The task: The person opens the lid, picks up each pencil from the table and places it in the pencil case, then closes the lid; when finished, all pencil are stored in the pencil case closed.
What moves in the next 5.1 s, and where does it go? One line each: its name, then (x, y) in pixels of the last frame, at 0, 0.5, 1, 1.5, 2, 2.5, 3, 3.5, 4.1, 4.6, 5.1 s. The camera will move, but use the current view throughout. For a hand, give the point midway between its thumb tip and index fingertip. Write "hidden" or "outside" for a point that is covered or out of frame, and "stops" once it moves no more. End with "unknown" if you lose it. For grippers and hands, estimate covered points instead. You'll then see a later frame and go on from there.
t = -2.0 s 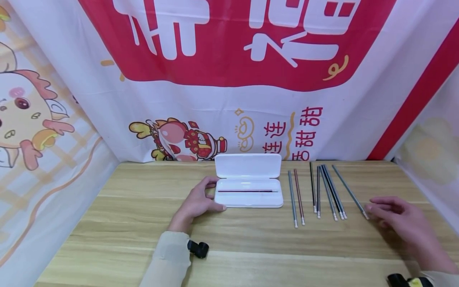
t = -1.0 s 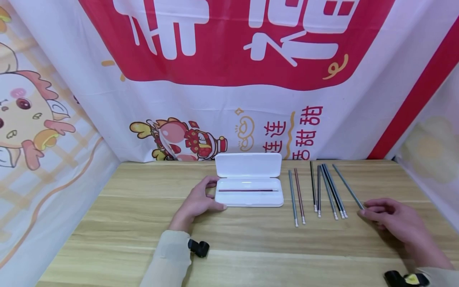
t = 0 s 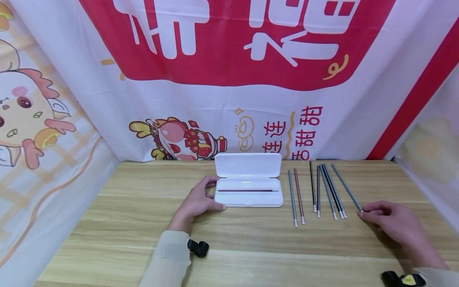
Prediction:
teal pencil: (349, 191) (348, 191) (346, 189) (351, 181) (355, 173) (347, 169) (337, 164) (325, 161) (313, 161) (303, 161) (287, 164)
right hand: (358, 209) (358, 209) (360, 207) (364, 203) (365, 199) (359, 196) (351, 189) (345, 184) (335, 179) (326, 175) (312, 176)

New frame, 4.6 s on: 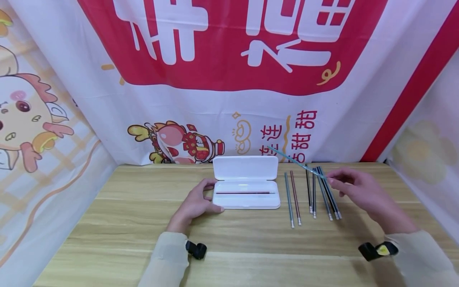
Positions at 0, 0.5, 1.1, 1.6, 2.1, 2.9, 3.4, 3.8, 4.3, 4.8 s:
teal pencil: (298, 163) (283, 166) (272, 171) (267, 174) (257, 178) (246, 189) stops
right hand: (321, 176) (307, 177) (297, 179) (291, 179) (280, 179) (267, 183) stops

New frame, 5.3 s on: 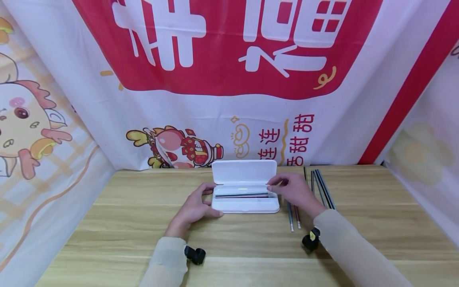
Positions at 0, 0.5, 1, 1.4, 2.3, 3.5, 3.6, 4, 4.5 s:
right hand: (265, 186) (275, 177) (288, 178) (299, 184) (323, 202) (331, 209) stops

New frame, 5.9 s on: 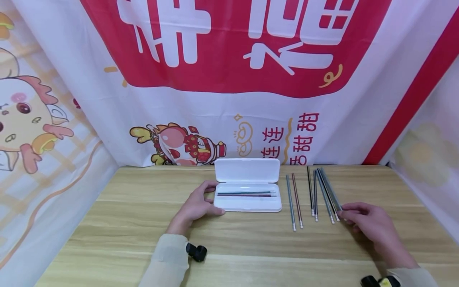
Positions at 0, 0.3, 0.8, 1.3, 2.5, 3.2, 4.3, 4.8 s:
teal pencil: (331, 191) (333, 188) (332, 179) (319, 170) (266, 182) (256, 187) (247, 190) (246, 191)
right hand: (337, 208) (338, 206) (337, 201) (330, 193) (288, 187) (275, 186) (266, 187) (264, 187)

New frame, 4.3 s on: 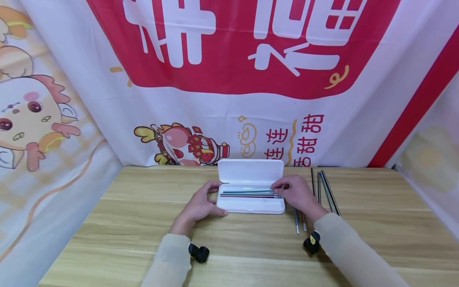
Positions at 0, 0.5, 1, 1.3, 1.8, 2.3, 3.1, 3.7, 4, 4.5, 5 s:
black pencil: (331, 195) (331, 195) (331, 195) (331, 195) (331, 195) (331, 195) (331, 195) (331, 195) (331, 195) (331, 195) (340, 202)
right hand: (269, 188) (267, 189) (267, 189) (270, 188) (282, 186) (301, 194) (322, 205) (335, 207) (336, 209) (336, 210) (335, 214)

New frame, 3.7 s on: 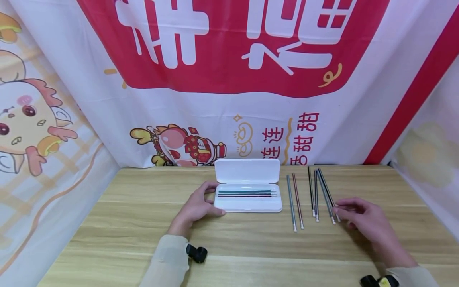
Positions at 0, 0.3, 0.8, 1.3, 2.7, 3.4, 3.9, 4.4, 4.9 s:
black pencil: (328, 195) (328, 195) (328, 195) (325, 195) (321, 194) (328, 183) (312, 184) (301, 179) (288, 176)
right hand: (331, 204) (332, 206) (332, 208) (331, 211) (333, 210) (342, 202) (337, 200) (330, 200) (321, 195)

